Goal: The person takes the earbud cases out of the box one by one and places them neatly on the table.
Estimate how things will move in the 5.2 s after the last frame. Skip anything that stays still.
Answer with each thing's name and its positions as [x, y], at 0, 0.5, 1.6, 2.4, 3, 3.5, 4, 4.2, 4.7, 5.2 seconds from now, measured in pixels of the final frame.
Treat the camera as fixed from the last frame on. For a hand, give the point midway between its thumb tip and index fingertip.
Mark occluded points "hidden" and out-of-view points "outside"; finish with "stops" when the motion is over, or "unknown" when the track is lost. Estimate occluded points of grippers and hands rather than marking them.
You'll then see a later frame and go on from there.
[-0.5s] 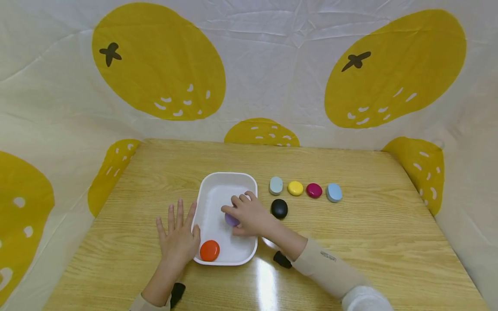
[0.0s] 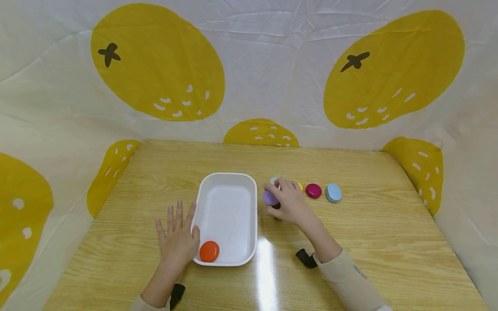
purple earbud case: [270, 197] [299, 206] stops
orange earbud case: [209, 251] [209, 251] [209, 251] [209, 251] [209, 253] [212, 253] [238, 218] [260, 206] [303, 203] hidden
right hand: [266, 199] [294, 207] [285, 197] [218, 237] [206, 258] [207, 258] [235, 224] [256, 211] [300, 206] unknown

